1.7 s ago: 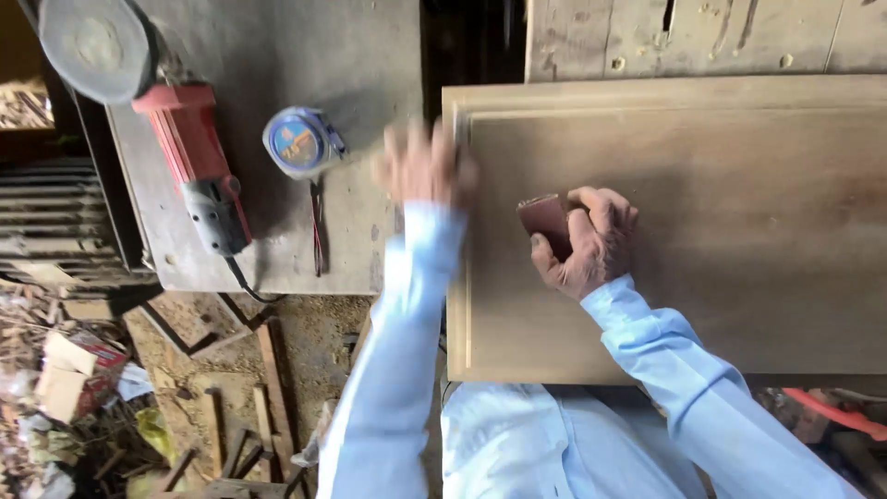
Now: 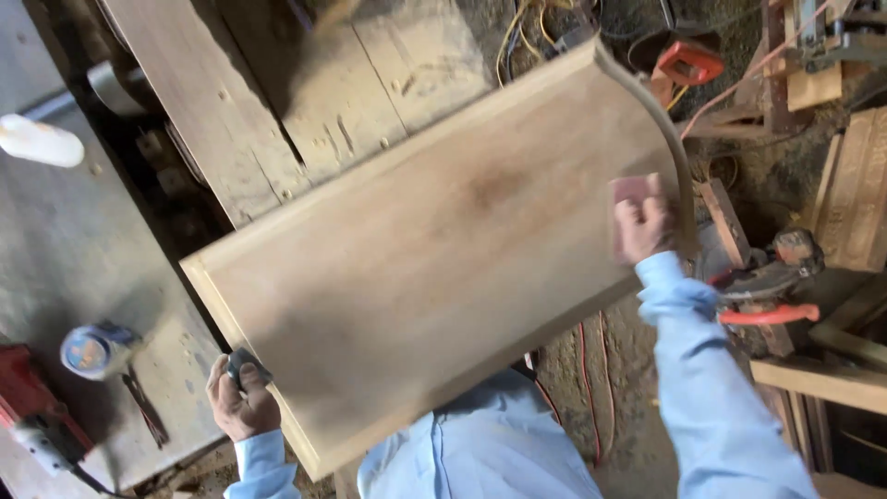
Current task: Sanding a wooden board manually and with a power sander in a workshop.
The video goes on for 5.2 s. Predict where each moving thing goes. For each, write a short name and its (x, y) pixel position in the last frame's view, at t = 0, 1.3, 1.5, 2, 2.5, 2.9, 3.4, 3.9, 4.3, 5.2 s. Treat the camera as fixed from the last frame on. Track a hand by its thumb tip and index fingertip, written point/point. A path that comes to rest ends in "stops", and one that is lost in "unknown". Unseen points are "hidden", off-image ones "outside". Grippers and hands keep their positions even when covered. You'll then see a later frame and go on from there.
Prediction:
wooden board with curved end: (443, 263) (467, 223) (476, 229) (467, 235) (450, 216) stops
red power disc sander: (21, 395) (21, 395) (21, 395) (21, 395) (21, 395) (21, 395) (21, 395) (26, 427) (379, 422) (493, 390)
folded reddish sandpaper: (632, 201) hidden hidden hidden (415, 335) (217, 331) (18, 289) stops
small folded blue-grey sandpaper: (249, 366) (95, 428) (117, 428) (232, 426) (361, 420) (209, 350) (33, 261) stops
left hand: (246, 370)/(253, 375) (98, 483)/(101, 486) (152, 447)/(158, 443) (246, 436)/(232, 415) (349, 453)/(356, 464) (213, 361)/(213, 373) (44, 391)/outside (105, 466)/(99, 462) outside/(355, 441) (432, 450)/(438, 421)

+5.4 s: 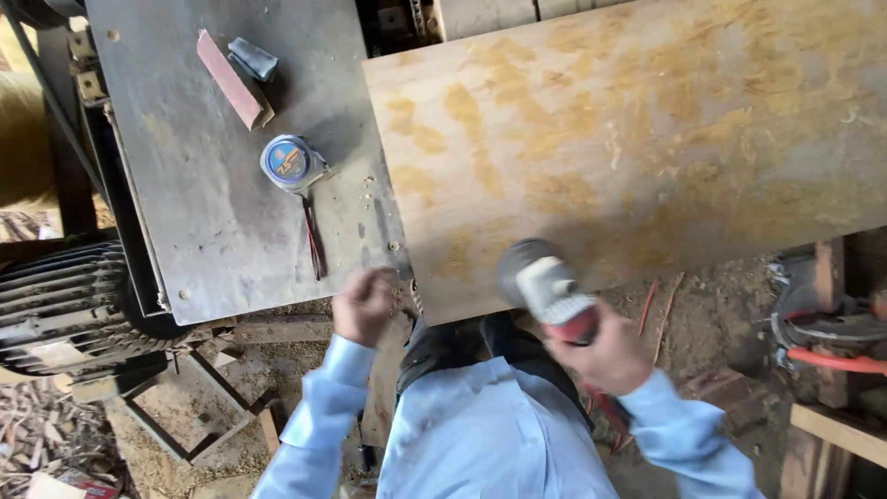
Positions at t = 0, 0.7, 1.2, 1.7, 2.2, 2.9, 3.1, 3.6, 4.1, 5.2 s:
wooden board with curved end: (644, 146) (614, 159) (614, 159) (626, 155) (626, 152) (606, 170) (609, 172) (599, 173) (596, 172) (599, 163)
red power disc sander: (568, 316) (495, 300) (701, 229) (471, 288) (482, 280) (719, 212) (803, 198) (749, 226) (767, 231) (553, 325)
left hand: (395, 283)/(399, 269) (408, 209)/(406, 212) (402, 205)/(405, 209) (385, 182)/(410, 209) (389, 184)/(412, 209) (402, 214)/(400, 225) (394, 220)/(398, 224) (386, 222)/(387, 227) (385, 209)/(389, 215) (405, 209)/(401, 216)
right hand: (551, 343)/(575, 315) (481, 319)/(511, 308) (660, 249)/(689, 248) (461, 312)/(495, 291) (467, 300)/(502, 279) (682, 228)/(705, 229) (767, 214)/(778, 229) (722, 244)/(735, 255) (735, 247)/(744, 255) (540, 347)/(568, 337)

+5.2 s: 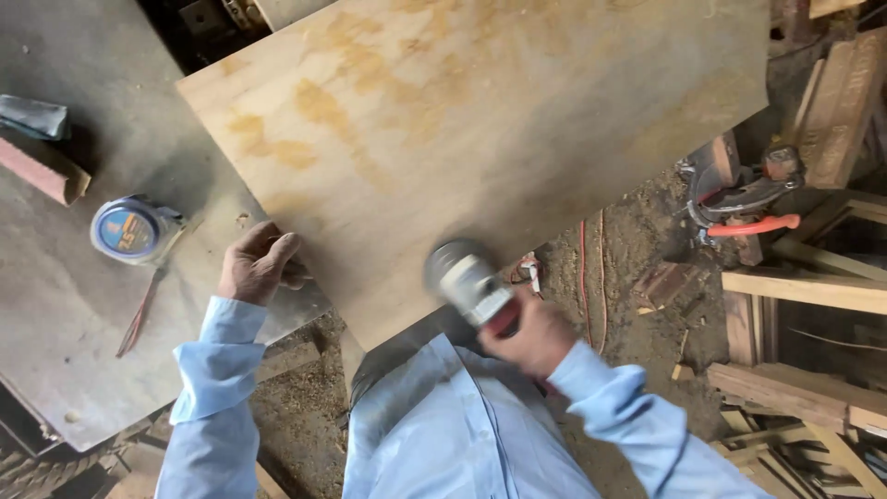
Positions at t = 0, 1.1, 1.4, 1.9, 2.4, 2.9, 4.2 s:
wooden board with curved end: (492, 122) (495, 122) (486, 128) (466, 129) (441, 136) (463, 139) (496, 113)
red power disc sander: (492, 308) (529, 274) (446, 315) (626, 181) (787, 53) (716, 149) (638, 199)
left hand: (299, 238)/(297, 247) (299, 240)/(295, 249) (299, 233)/(276, 221) (321, 223)/(276, 205) (302, 226)/(268, 214) (313, 217)/(266, 215) (323, 230)/(279, 215)
right hand: (486, 335)/(510, 313) (511, 296)/(533, 290) (443, 342)/(467, 311) (613, 207)/(627, 193) (766, 80)/(766, 85) (709, 170)/(716, 165) (630, 223)/(641, 208)

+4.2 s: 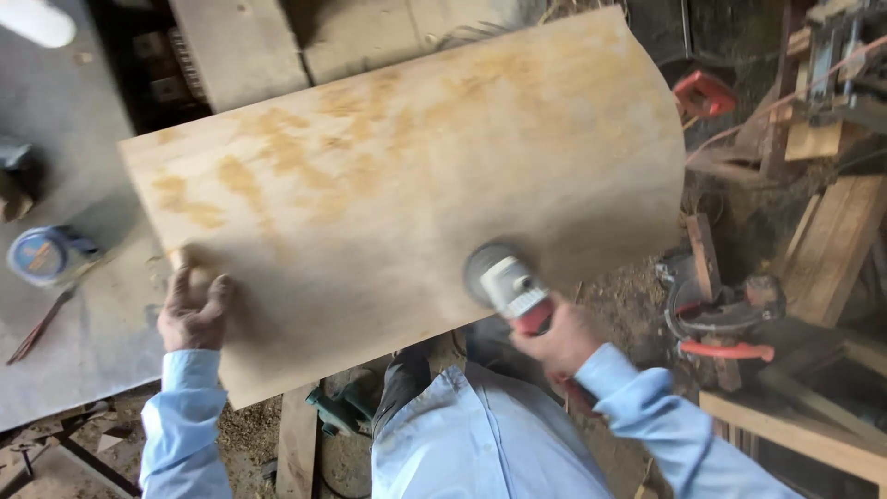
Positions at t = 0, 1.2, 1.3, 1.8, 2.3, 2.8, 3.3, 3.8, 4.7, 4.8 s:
wooden board with curved end: (423, 201) (407, 217) (407, 213) (416, 205) (411, 213) (404, 216) (421, 200) (420, 203) (426, 194) (426, 192)
red power disc sander: (527, 308) (688, 142) (692, 143) (495, 219) (584, 205) (703, 155) (629, 205) (471, 327) (412, 366) (361, 385)
left hand: (224, 279)/(188, 259) (222, 277)/(180, 258) (221, 276)/(180, 256) (224, 272)/(184, 252) (223, 272)/(182, 252) (215, 280)/(176, 261) (215, 272)/(182, 258) (210, 277)/(180, 250) (198, 265)/(181, 243) (197, 266)/(182, 244)
right hand: (513, 330)/(532, 317) (658, 161)/(672, 174) (666, 164)/(680, 177) (474, 252)/(506, 232) (562, 232)/(578, 241) (679, 171)/(691, 188) (606, 228)/(623, 234) (460, 353)/(490, 329) (401, 396)/(431, 364) (362, 417)/(387, 384)

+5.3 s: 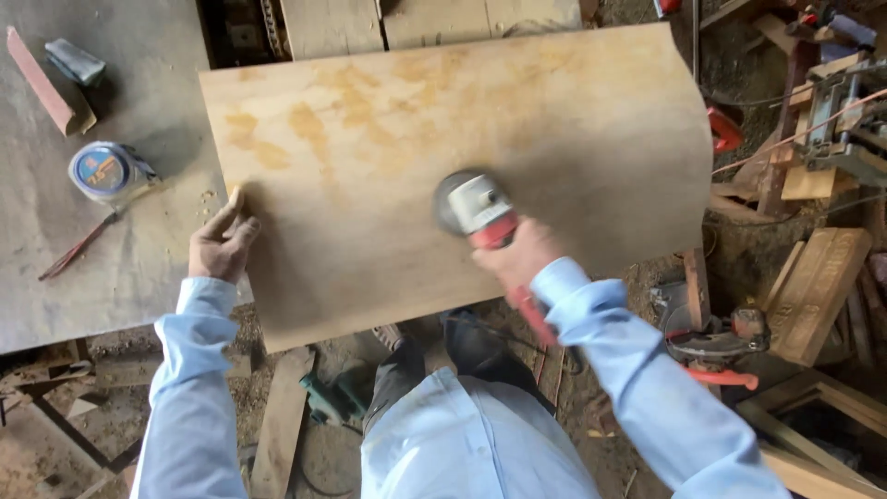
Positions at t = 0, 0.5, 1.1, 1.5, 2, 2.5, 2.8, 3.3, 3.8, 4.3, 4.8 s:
wooden board with curved end: (464, 180) (456, 182) (466, 194) (470, 188) (463, 186) (468, 183) (475, 181) (473, 180) (465, 192) (460, 201) (454, 212)
red power disc sander: (491, 229) (639, 110) (698, 89) (511, 144) (452, 193) (638, 130) (534, 119) (333, 214) (450, 108) (611, 63) (700, 48)
left hand: (264, 218)/(242, 190) (264, 212)/(240, 188) (262, 224)/(236, 203) (270, 226)/(245, 198) (270, 224)/(250, 196) (270, 228)/(222, 201) (265, 230)/(233, 214) (239, 223)/(251, 211) (258, 237)/(254, 225) (249, 242)/(250, 235) (244, 254)/(236, 243)
right hand: (474, 259)/(499, 243) (606, 139)/(640, 135) (673, 107)/(691, 125) (489, 174)/(522, 166) (435, 222)/(464, 205) (602, 151)/(627, 160) (502, 149)/(538, 149) (325, 240)/(357, 219) (417, 151)/(455, 148) (587, 81)/(605, 95) (672, 68)/(680, 91)

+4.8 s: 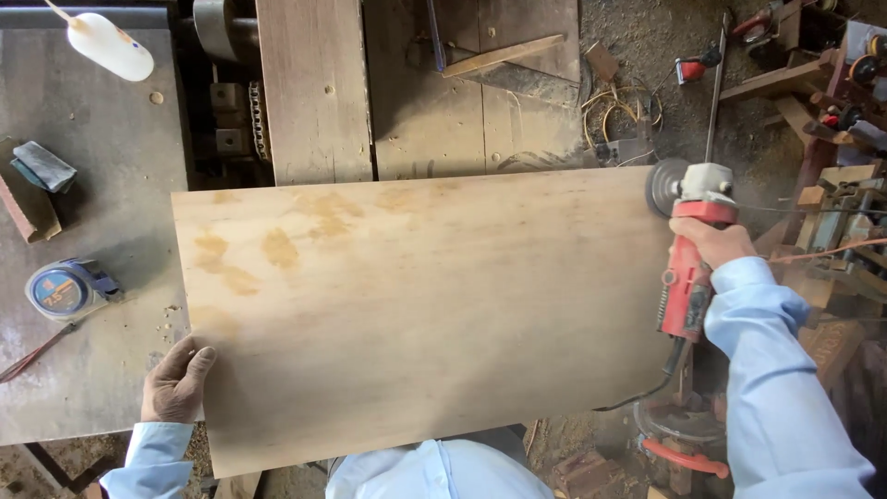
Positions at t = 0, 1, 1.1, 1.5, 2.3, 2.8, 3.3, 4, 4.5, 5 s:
wooden board with curved end: (437, 312) (436, 313) (435, 313) (431, 315) (463, 303) (450, 303) (461, 308) (451, 339) (433, 338) (430, 340)
red power disc sander: (703, 212) (524, 251) (576, 236) (701, 227) (381, 270) (450, 279) (681, 250) (304, 415) (254, 424) (284, 345)
left hand: (211, 353)/(206, 337) (222, 343)/(222, 337) (221, 343)/(220, 338) (214, 348)/(213, 340) (236, 336)/(230, 346) (244, 399)/(234, 408) (250, 421)/(234, 432) (309, 461)/(297, 445) (311, 465)/(301, 455) (304, 469)/(298, 458)
right hand: (671, 226)/(677, 247) (508, 277)/(525, 285) (554, 259)/(567, 267) (671, 239)/(696, 257) (361, 310)/(401, 285) (436, 307)/(457, 317) (653, 266)/(675, 276) (290, 452)/(326, 407) (233, 468)/(279, 420) (275, 374)/(296, 376)

